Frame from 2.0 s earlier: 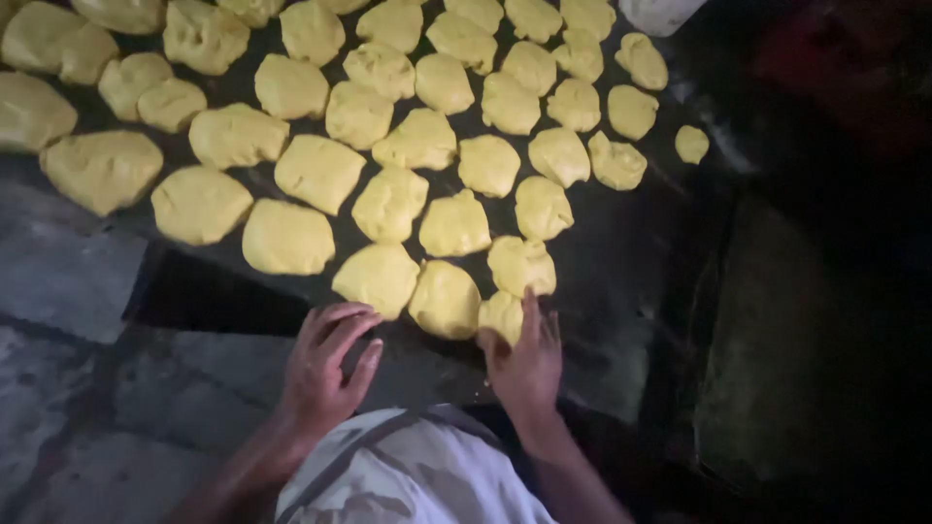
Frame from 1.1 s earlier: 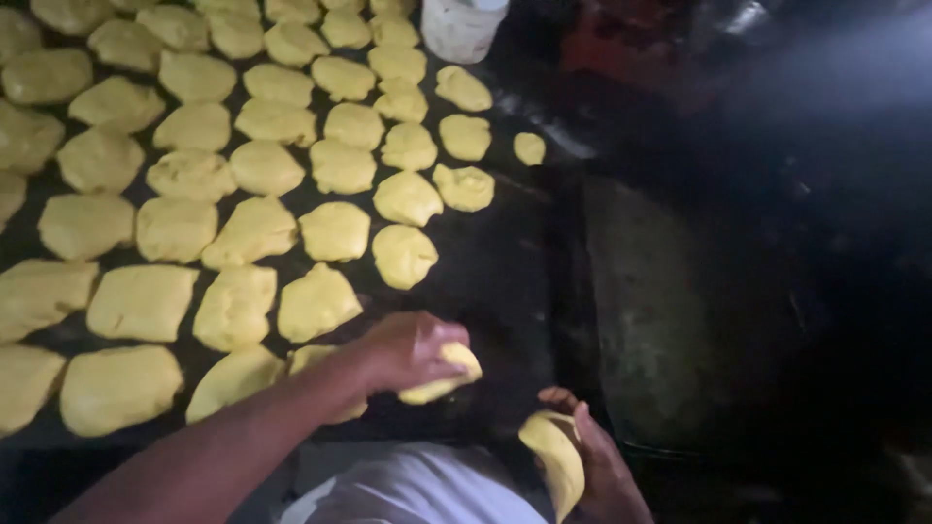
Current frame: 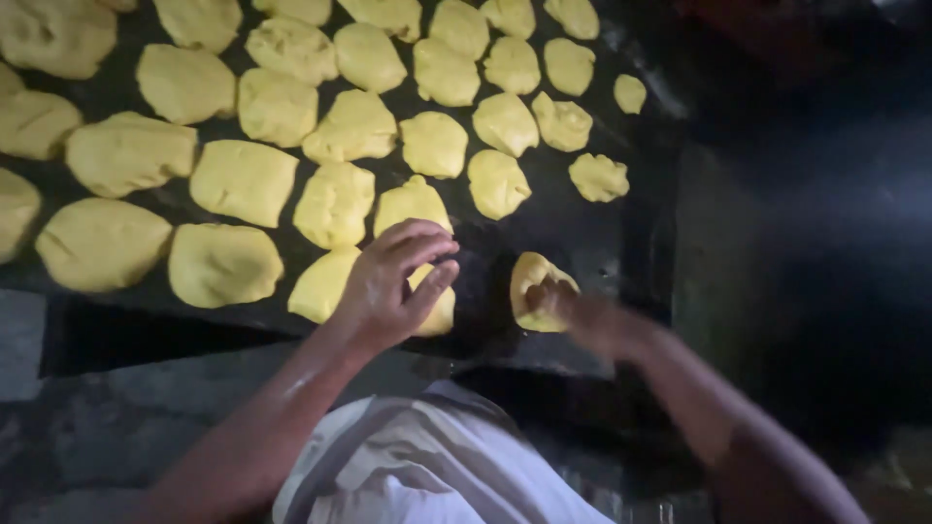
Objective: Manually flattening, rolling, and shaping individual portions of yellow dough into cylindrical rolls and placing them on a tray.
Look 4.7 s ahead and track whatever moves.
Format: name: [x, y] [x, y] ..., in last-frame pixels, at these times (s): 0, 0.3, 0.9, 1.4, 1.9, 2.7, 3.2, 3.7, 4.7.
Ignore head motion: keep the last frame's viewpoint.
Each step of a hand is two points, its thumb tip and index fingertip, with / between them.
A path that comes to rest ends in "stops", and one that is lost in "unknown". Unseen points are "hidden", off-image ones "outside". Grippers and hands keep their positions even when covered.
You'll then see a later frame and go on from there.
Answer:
yellow dough portion: [540, 293] [541, 303] [538, 299] [539, 275] [534, 225] [543, 278] [536, 280] [523, 282] [546, 290]
left hand: [455, 272]/[452, 251] [505, 242]/[503, 200] [563, 244]/[554, 194] [526, 318]/[537, 285] [565, 194]/[553, 142] [552, 334]/[538, 276] [555, 239]/[535, 216] [532, 224]/[529, 216] [506, 272]/[508, 248]
right hand: [549, 304]/[550, 288] [484, 246]/[510, 203] [517, 251]/[549, 200] [556, 331]/[550, 301] [549, 194]/[567, 161] [530, 334]/[544, 286] [527, 264]/[559, 218] [556, 249]/[555, 229] [579, 302]/[593, 297]

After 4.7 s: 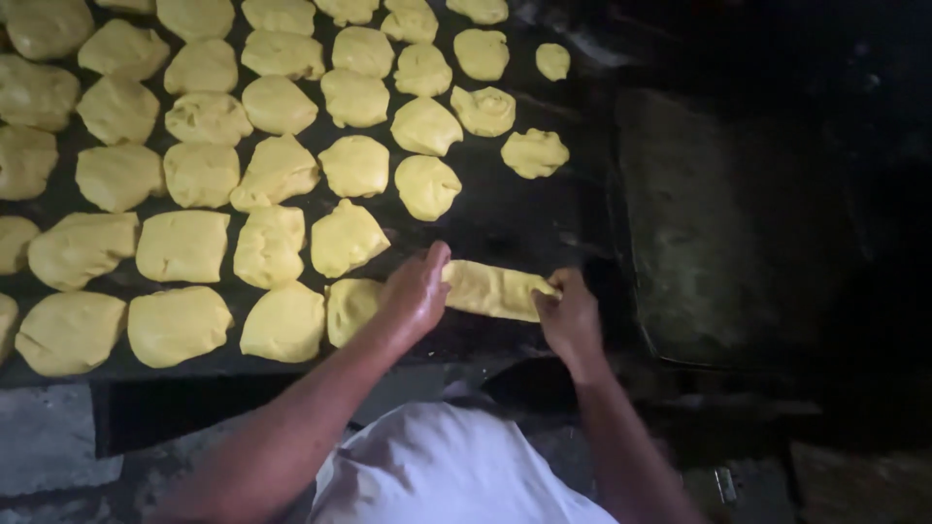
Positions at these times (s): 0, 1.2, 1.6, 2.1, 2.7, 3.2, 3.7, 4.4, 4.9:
yellow dough portion: [497, 291] [482, 277] [470, 276] [469, 295] [469, 279] [465, 279] [473, 308] [461, 254] [458, 258]
left hand: [449, 285]/[443, 262] [463, 216]/[464, 186] [462, 232]/[466, 199] [475, 368]/[473, 302] [478, 331]/[479, 275] [488, 227]/[471, 197] [462, 386]/[452, 319] [480, 195]/[461, 168] [494, 235]/[476, 188]
right hand: [537, 292]/[552, 283] [470, 237]/[467, 196] [469, 226]/[467, 191] [475, 366]/[465, 317] [482, 334]/[477, 290] [467, 228]/[470, 196] [478, 379]/[489, 319] [466, 199]/[473, 168] [487, 253]/[485, 208]

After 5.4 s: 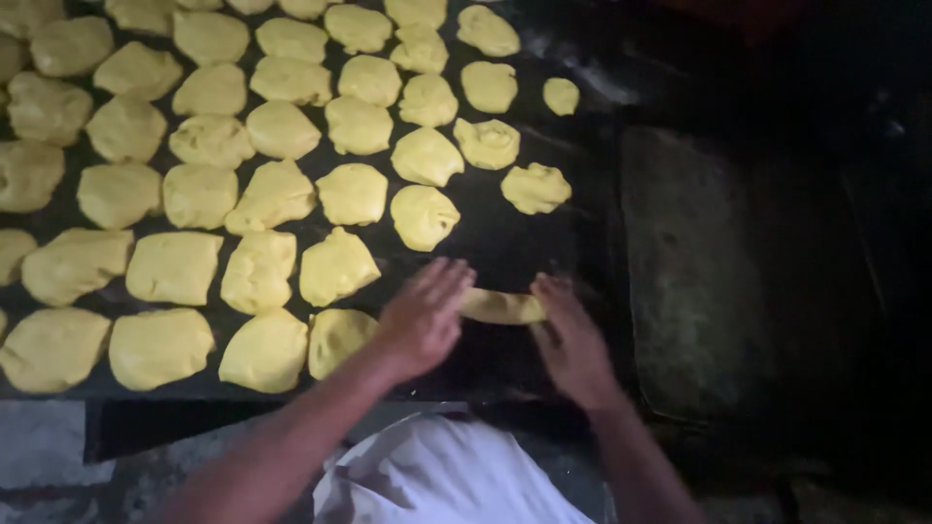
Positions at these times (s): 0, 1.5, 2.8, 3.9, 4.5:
yellow dough portion: [501, 307] hidden [694, 337] [715, 370] [715, 370]
yellow dough portion: [342, 342] [342, 342] [342, 342] [342, 342] [344, 318]
left hand: [455, 317]/[467, 269] [494, 203]/[476, 145] [619, 334]/[641, 313] [503, 310]/[507, 290] [182, 372]/[174, 354]
right hand: [535, 327]/[535, 284] [488, 201]/[504, 158] [748, 348]/[767, 337] [676, 358]/[664, 330] [352, 335]/[334, 313]

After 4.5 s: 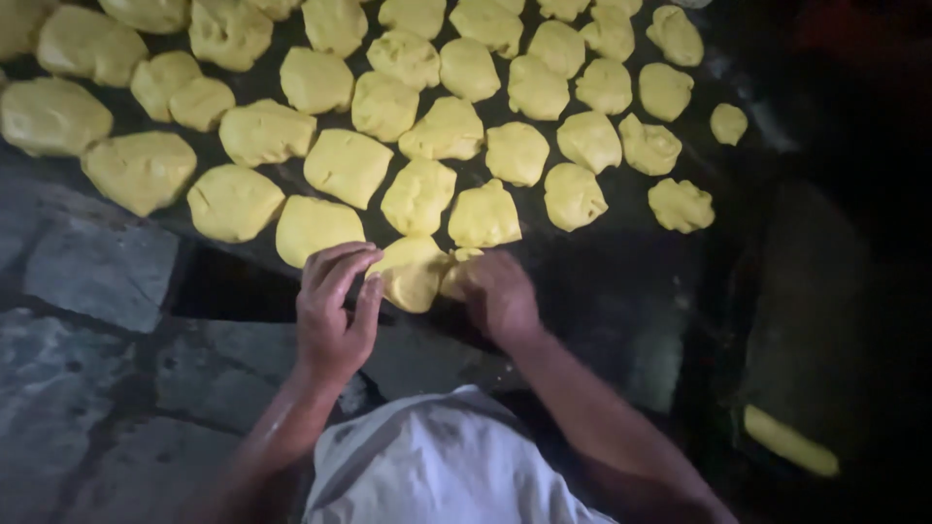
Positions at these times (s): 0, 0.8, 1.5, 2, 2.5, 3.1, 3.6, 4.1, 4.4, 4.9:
yellow dough portion: [466, 274] [607, 302] [603, 324] [613, 296] [618, 313] [628, 296] [617, 289] [618, 291] [608, 329] [609, 325]
left hand: [376, 275]/[374, 255] [519, 253]/[521, 231] [625, 285]/[622, 240] [590, 360]/[594, 297] [583, 328]/[605, 307] [595, 347]/[589, 297] [620, 251]/[604, 221] [613, 244]/[602, 223] [543, 308]/[540, 277] [503, 291]/[512, 275]
right hand: [468, 292]/[459, 266] [651, 242]/[638, 236] [591, 279]/[621, 233] [586, 348]/[598, 304] [600, 345]/[601, 316] [598, 357]/[609, 312] [607, 256]/[633, 216] [617, 246]/[634, 210] [644, 340]/[655, 342] [675, 352]/[691, 348]

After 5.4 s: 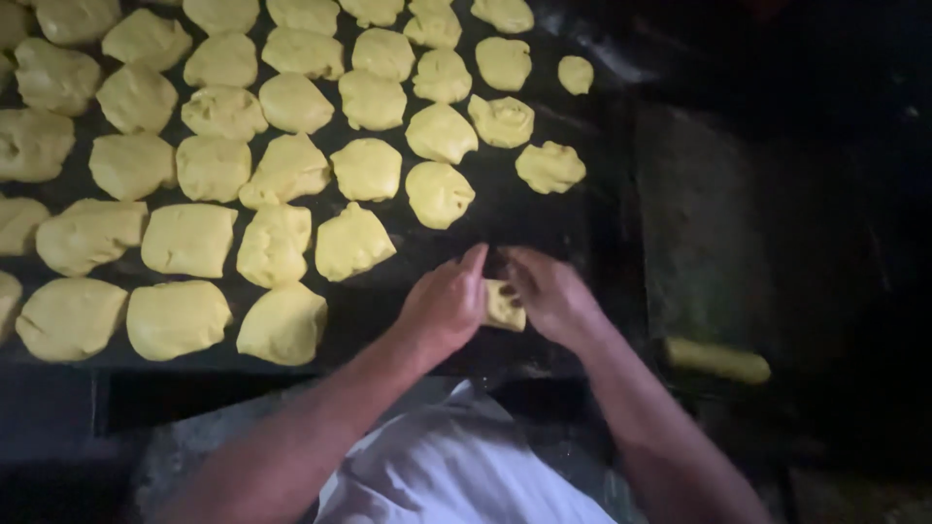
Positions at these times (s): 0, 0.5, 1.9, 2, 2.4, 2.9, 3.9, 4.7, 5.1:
yellow dough portion: [498, 304] [484, 281] [486, 299] [487, 283] [475, 302] [486, 258] [499, 281] [791, 321] [733, 298]
left hand: [481, 276]/[480, 250] [475, 228]/[480, 206] [507, 240]/[487, 214] [497, 228]/[483, 223] [457, 385]/[453, 332] [499, 208]/[482, 172] [433, 267]/[454, 234] [716, 316]/[737, 297] [664, 286]/[695, 269]
right hand: [510, 267]/[501, 255] [489, 233]/[486, 213] [484, 241]/[486, 218] [490, 242]/[493, 221] [491, 374]/[497, 326] [491, 204]/[499, 182] [580, 299]/[578, 276] [847, 331]/[884, 310] [807, 316]/[816, 283]

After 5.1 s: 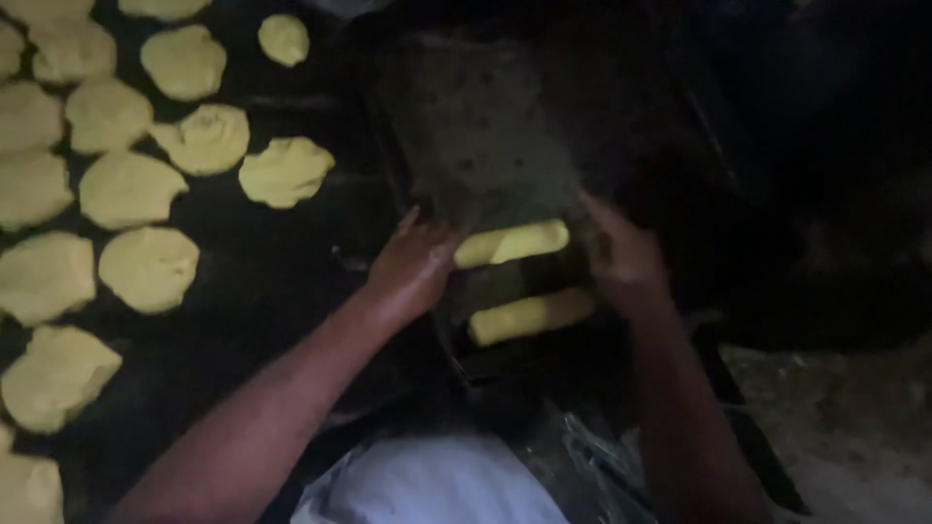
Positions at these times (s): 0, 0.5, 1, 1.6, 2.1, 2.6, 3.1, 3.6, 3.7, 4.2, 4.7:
yellow dough portion: [511, 243] [514, 242] [490, 247] stops
yellow dough portion: [149, 268] [149, 268] [149, 268] [149, 268] [149, 268] [149, 268] [194, 286] [258, 135] [280, 262] [316, 314] [292, 330]
left hand: [439, 257]/[463, 227] [446, 261]/[465, 228] [56, 441]/[27, 407] outside outside outside outside outside outside outside [257, 272]/[209, 220]
right hand: [591, 234]/[586, 196] [567, 248]/[565, 222] [340, 302]/[355, 241] [365, 343]/[362, 307] [447, 358]/[440, 343] [216, 399]/[197, 327] [179, 334]/[143, 283] [275, 174]/[256, 199] [239, 327]/[250, 248] [264, 280]/[297, 290] [283, 267]/[269, 207]

